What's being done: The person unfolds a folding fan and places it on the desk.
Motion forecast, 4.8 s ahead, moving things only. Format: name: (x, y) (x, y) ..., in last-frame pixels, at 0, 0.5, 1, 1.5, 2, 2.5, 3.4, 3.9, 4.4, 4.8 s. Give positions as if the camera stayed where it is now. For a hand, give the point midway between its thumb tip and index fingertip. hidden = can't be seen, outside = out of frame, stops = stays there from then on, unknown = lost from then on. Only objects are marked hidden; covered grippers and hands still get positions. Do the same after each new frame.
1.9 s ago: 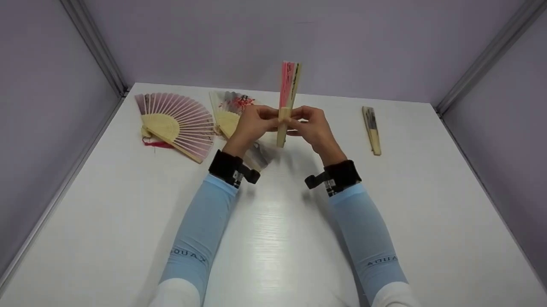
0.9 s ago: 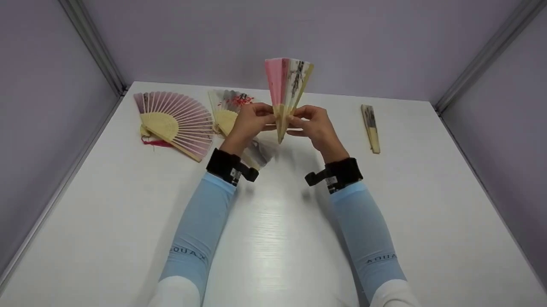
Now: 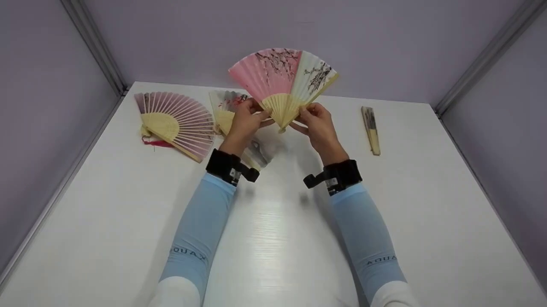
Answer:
pink folding fan with blossom pattern: (283, 85) (281, 82) (281, 79) (283, 77) (286, 74) (282, 71) (277, 76) (295, 92) (301, 99) (307, 106)
left hand: (272, 106) (268, 103) (265, 99) (264, 99) (274, 101) (272, 98) (266, 100) (279, 110) (284, 113) (291, 105)
right hand: (301, 107) (302, 104) (304, 105) (307, 101) (312, 102) (308, 101) (283, 131) (312, 134) stops

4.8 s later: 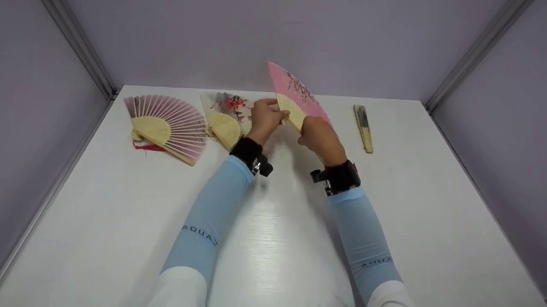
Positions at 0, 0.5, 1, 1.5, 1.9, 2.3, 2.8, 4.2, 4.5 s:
pink folding fan with blossom pattern: (301, 107) (305, 118) (309, 123) (310, 125) stops
left hand: (284, 107) (287, 119) (290, 127) (290, 131) (293, 130) (292, 133) (293, 130) (293, 124) (307, 120)
right hand: (303, 138) (296, 141) (292, 137) (294, 137) (294, 137) (302, 139) (303, 139) (303, 146) (328, 127)

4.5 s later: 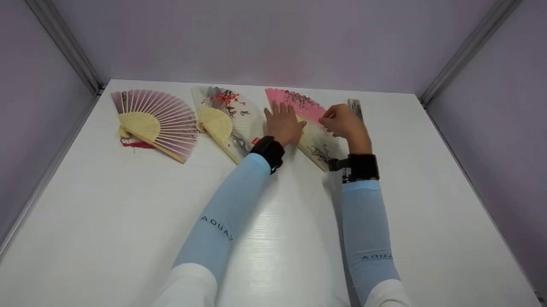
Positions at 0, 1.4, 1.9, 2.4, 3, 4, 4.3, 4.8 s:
white folding fan with flowers and butterflies: (357, 115) (357, 137) (354, 137) (348, 117) (302, 99) (277, 94) (278, 92) (280, 88)
left hand: (300, 115) (363, 152) (359, 155) (346, 129) (300, 108) (281, 109) (281, 107) (279, 105)
right hand: (321, 122) (360, 145) (361, 152) (346, 129) (303, 110) (280, 103) stops

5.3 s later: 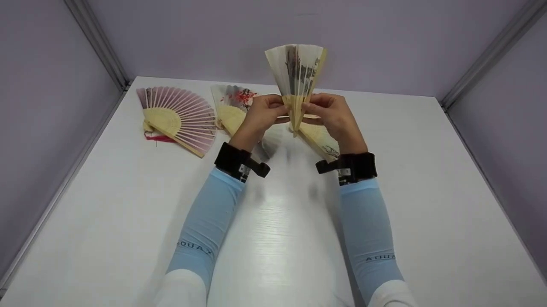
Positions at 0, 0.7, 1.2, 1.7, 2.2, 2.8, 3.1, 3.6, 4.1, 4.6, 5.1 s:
white folding fan with flowers and butterflies: (296, 84) (297, 81) (297, 80) (295, 77) (290, 69) (289, 63) (287, 69) (285, 69) (301, 77) (317, 90) (338, 89)
left hand: (292, 103) (291, 101) (288, 103) (282, 100) (271, 94) (278, 90) (276, 94) (273, 95) (287, 99) (300, 109) (322, 105)
right hand: (302, 103) (305, 101) (307, 102) (310, 101) (317, 93) (318, 88) (315, 90) (315, 107) (313, 108) (317, 119) (337, 115)

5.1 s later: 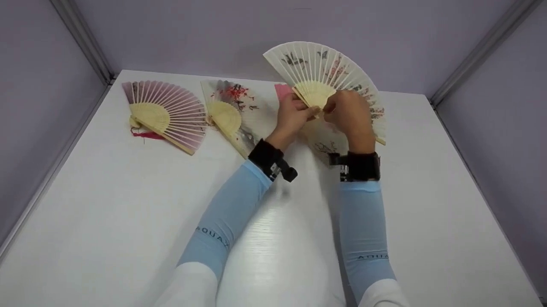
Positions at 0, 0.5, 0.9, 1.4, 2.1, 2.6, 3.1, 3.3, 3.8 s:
white folding fan with flowers and butterflies: (329, 86) (369, 103) (375, 123) (382, 129) (386, 135) (386, 137) (388, 135) (388, 135) hidden
left hand: (313, 101) (357, 113) (357, 129) (354, 123) (358, 138) stops
right hand: (327, 112) (366, 126) (361, 132) (361, 136) (364, 136) (374, 138) (370, 140) (367, 138) unknown

